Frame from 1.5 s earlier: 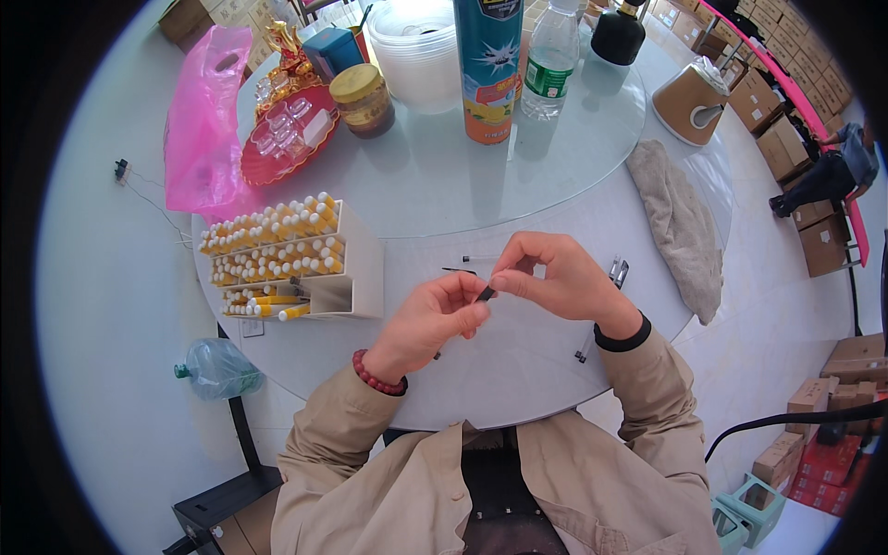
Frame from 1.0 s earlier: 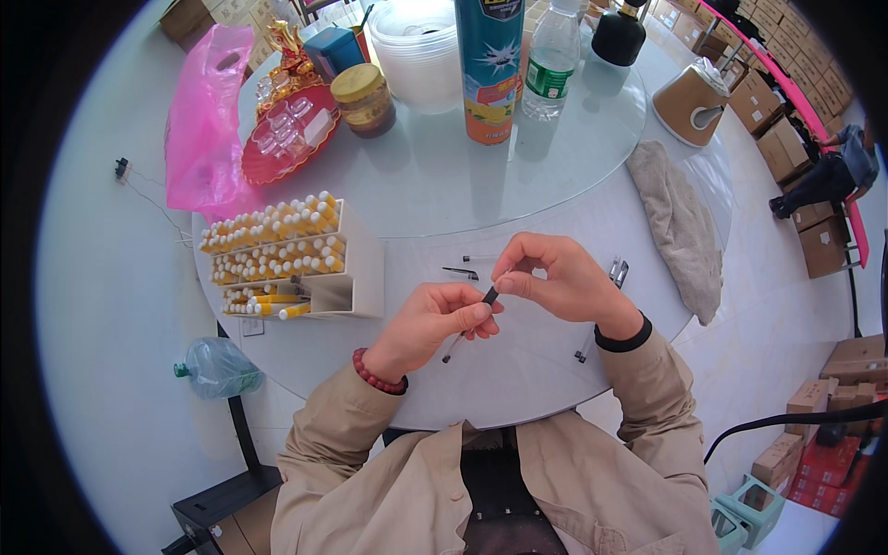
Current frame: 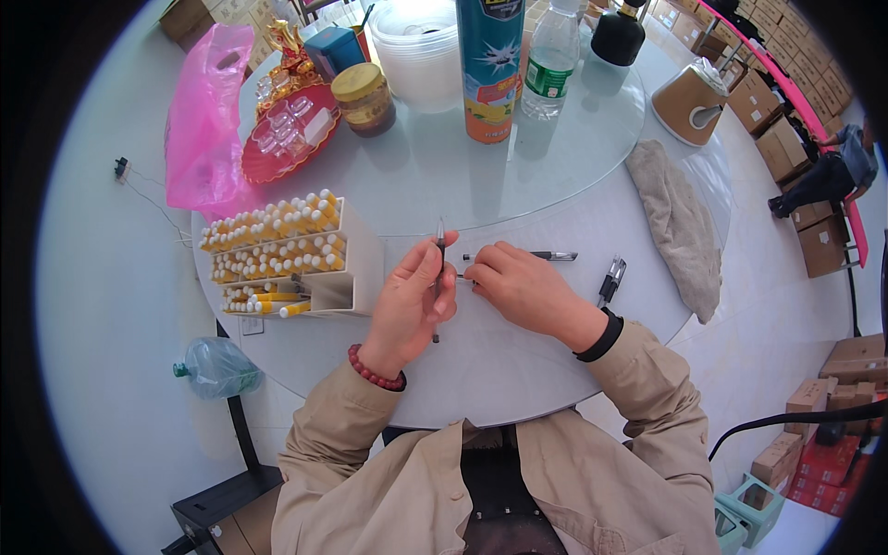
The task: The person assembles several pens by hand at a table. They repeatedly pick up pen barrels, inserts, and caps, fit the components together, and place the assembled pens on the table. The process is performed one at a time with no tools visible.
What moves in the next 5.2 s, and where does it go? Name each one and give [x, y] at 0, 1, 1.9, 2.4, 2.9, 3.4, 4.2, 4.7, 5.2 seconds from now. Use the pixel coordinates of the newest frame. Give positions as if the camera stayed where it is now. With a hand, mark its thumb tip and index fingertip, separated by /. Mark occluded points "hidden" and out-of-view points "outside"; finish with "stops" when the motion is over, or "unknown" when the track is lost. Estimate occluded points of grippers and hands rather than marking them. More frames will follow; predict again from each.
clear pen with black grip: [438, 280] [448, 307] [462, 318] [462, 318] [464, 309] [458, 296] [451, 282] [449, 275] [443, 281]
clear pen cap with black clip: [466, 277] [500, 247] [488, 277] [487, 283] [486, 283] [487, 274] [502, 283] [501, 270] [496, 277]
capped clear pen with black grip: [534, 255] [534, 255] [534, 255] [534, 255] [534, 255] [534, 255] [506, 264] [490, 255] [484, 255]
left hand: [426, 245]/[452, 237] [446, 261]/[477, 284] [471, 278]/[498, 292] [475, 285]/[496, 288] [475, 281]/[491, 297] [476, 289]/[485, 270] [463, 288]/[476, 266] [454, 284]/[460, 259] [453, 286]/[452, 274]
right hand: [485, 287]/[479, 280] [515, 230]/[505, 222] [496, 261]/[491, 256] [494, 268]/[492, 266] [490, 272]/[490, 273] [506, 261]/[503, 259] [561, 233]/[563, 224] [598, 251]/[606, 230] [508, 280]/[511, 266]

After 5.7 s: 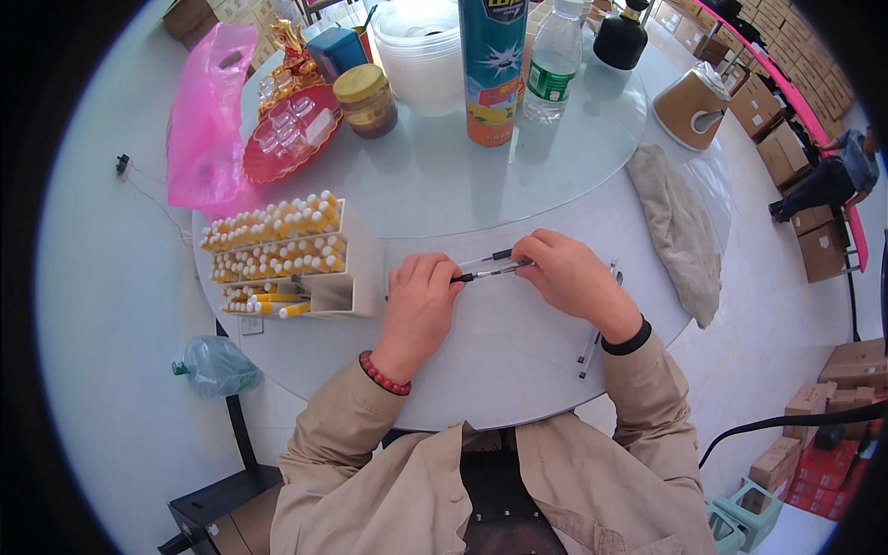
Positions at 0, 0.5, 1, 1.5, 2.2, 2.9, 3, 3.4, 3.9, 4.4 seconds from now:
clear pen cap with black clip: [515, 266] [493, 279] [495, 281] [490, 276] stops
clear pen with black grip: [588, 344] [588, 344] [588, 344] [588, 344] [493, 308] [472, 333] [472, 333] [477, 343] [470, 320] [472, 331]
small clear pen cap: hidden hidden hidden [610, 277] [522, 270] [507, 298] [507, 298] hidden hidden hidden
left hand: [456, 288]/[456, 274] [467, 292]/[472, 278] [471, 294]/[474, 282] [461, 289]/[467, 275] [494, 294]/[503, 292] [496, 302]/[504, 320] [495, 301]/[504, 321] [492, 307]/[504, 331] [476, 288]/[500, 300] [494, 308]/[502, 315]
right hand: [522, 273]/[523, 262] [508, 280]/[509, 271] [508, 282]/[507, 273] [600, 256]/[622, 247] [527, 254]/[527, 257] [506, 283]/[513, 289] [507, 283]/[513, 289] [557, 246]/[557, 244] [529, 290]/[531, 279] [505, 295]/[514, 301]

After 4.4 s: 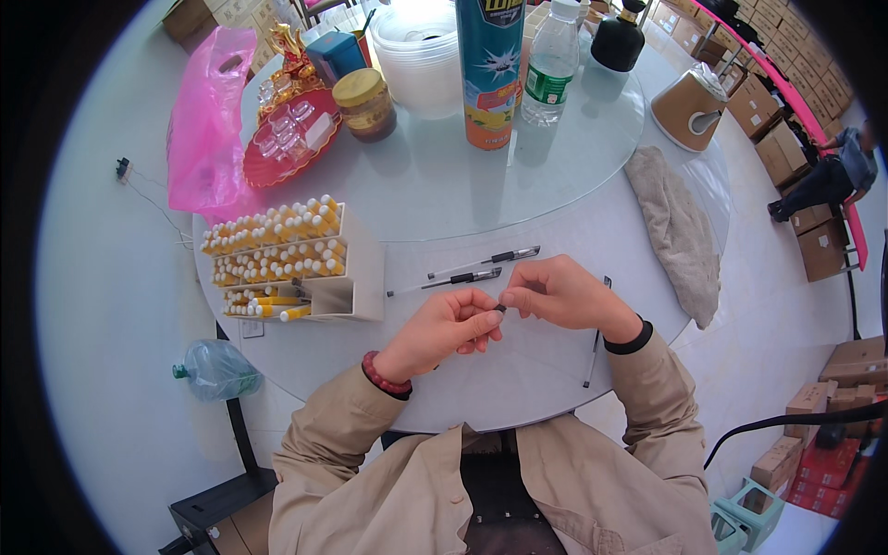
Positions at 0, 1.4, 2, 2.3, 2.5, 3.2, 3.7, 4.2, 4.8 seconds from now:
clear pen with black grip: [472, 333] [470, 323] [461, 302] [456, 290] [452, 285] [462, 309] [488, 304] stops
clear pen with black grip: [595, 345] [595, 345] [595, 345] [595, 345] [595, 345] [595, 345] [547, 327] [490, 325] [471, 335]
thin black ink refill: hidden hidden [509, 289] [525, 270] [545, 264] [541, 274] stops
clear pen cap with black clip: [613, 286] [613, 286] [613, 286] [613, 286] [613, 286] [613, 286] [560, 284] [525, 300] [563, 292]
left hand: [494, 310]/[501, 317] [486, 314]/[486, 317] [471, 308]/[471, 293] [459, 295]/[461, 285] [451, 292]/[453, 284] [467, 318]/[469, 305] [493, 326]/[495, 313] [500, 324]/[510, 334] [485, 306]/[509, 314]
right hand: [505, 297]/[513, 303] [540, 276]/[533, 269] [528, 292]/[517, 281] [560, 260]/[556, 257] [579, 256]/[574, 256] [601, 268]/[619, 261] [558, 267]/[555, 265] [504, 318]/[511, 311] [559, 301]/[558, 294]

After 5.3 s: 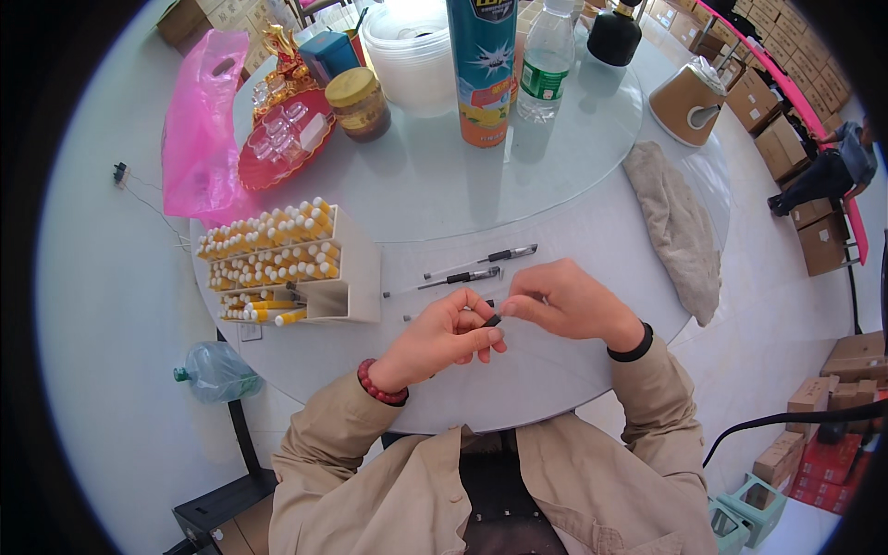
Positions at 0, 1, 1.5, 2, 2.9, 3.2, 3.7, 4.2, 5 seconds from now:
clear pen with black grip: [470, 337] [470, 326] [457, 315] [450, 309] [453, 316] [459, 321] [446, 299] [465, 334] [433, 275]
thin black ink refill: hidden hidden [492, 296] [508, 287] [541, 282] stops
left hand: [496, 330]/[491, 322] [489, 315]/[492, 319] [477, 319]/[476, 306] [468, 312]/[467, 297] [448, 288]/[476, 273] [460, 301]/[485, 279] [446, 282]/[466, 267] [474, 302]/[481, 314] [432, 269]/[455, 272]
right hand: [508, 307]/[520, 305] [508, 302]/[506, 298] [532, 288]/[526, 279] [543, 282]/[539, 275] [583, 275]/[578, 269] [588, 263]/[583, 265] [580, 251]/[583, 251] [511, 308]/[501, 291] [529, 251]/[528, 251]

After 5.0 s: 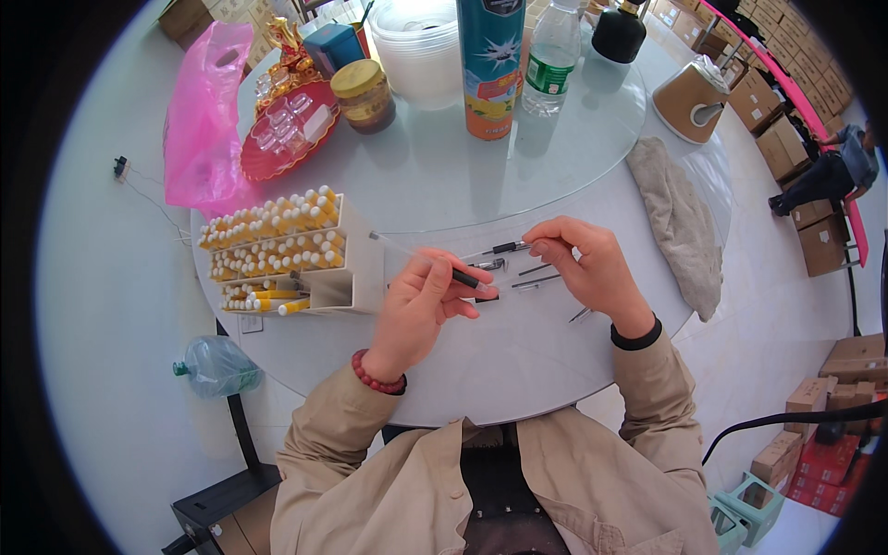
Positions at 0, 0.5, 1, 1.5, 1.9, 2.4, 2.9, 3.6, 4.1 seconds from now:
clear pen with black grip: [438, 265] [437, 261] [437, 258] [428, 255] [425, 257] [418, 261] [425, 267] [435, 264] [444, 271]
thin black ink refill: [538, 268] [538, 268] [544, 267] [544, 246] [543, 258] [540, 262] [505, 277] [481, 276] [498, 287]
left hand: [437, 259]/[460, 263] [453, 266]/[466, 268] [446, 260]/[465, 266] [453, 265]/[461, 260] [449, 262]/[454, 255] [454, 266]/[451, 257] [459, 271]/[457, 260] [456, 269]/[461, 263] [469, 280]/[474, 271]
right hand: [534, 243]/[533, 243] [566, 255]/[562, 252] [568, 255]/[566, 256] [571, 244]/[570, 242] [571, 253]/[570, 251] [569, 263]/[570, 256] [534, 295]/[535, 270] [510, 269]/[519, 257] [512, 270]/[516, 259]

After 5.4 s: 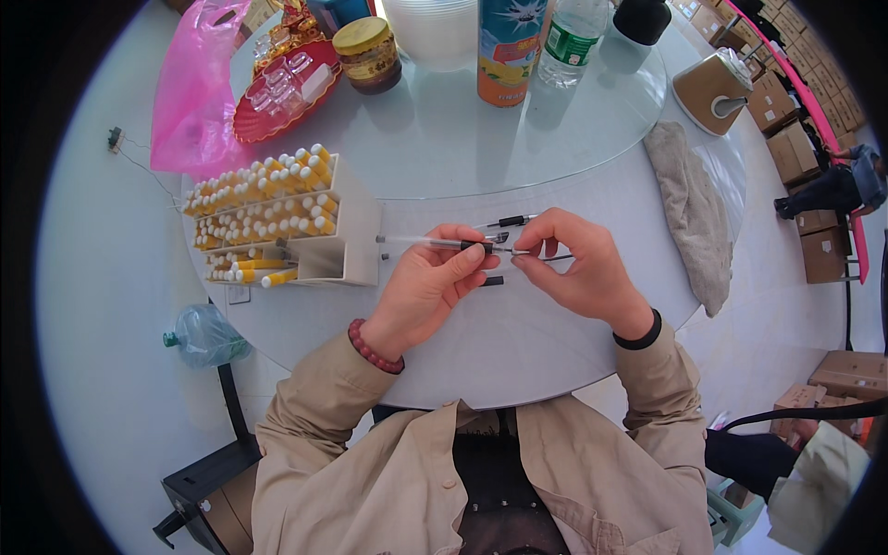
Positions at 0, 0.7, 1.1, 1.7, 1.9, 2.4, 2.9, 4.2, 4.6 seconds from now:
silver pen tip cone: [518, 251] [504, 254] [508, 253] [504, 259] stops
left hand: [472, 249]/[478, 235] [475, 257]/[481, 241] [475, 257]/[481, 241] [475, 261]/[481, 246] [476, 260]/[479, 247] [478, 254]/[479, 252] [481, 268]/[482, 254] [472, 249]/[476, 243] [455, 235]/[473, 239]
right hand: [521, 261]/[526, 247] [511, 266]/[518, 250] [508, 268]/[516, 253] [513, 266]/[516, 261] [512, 268]/[515, 259] [509, 268]/[515, 261] [512, 270]/[518, 270] [593, 267]/[604, 259] [588, 242]/[595, 238]

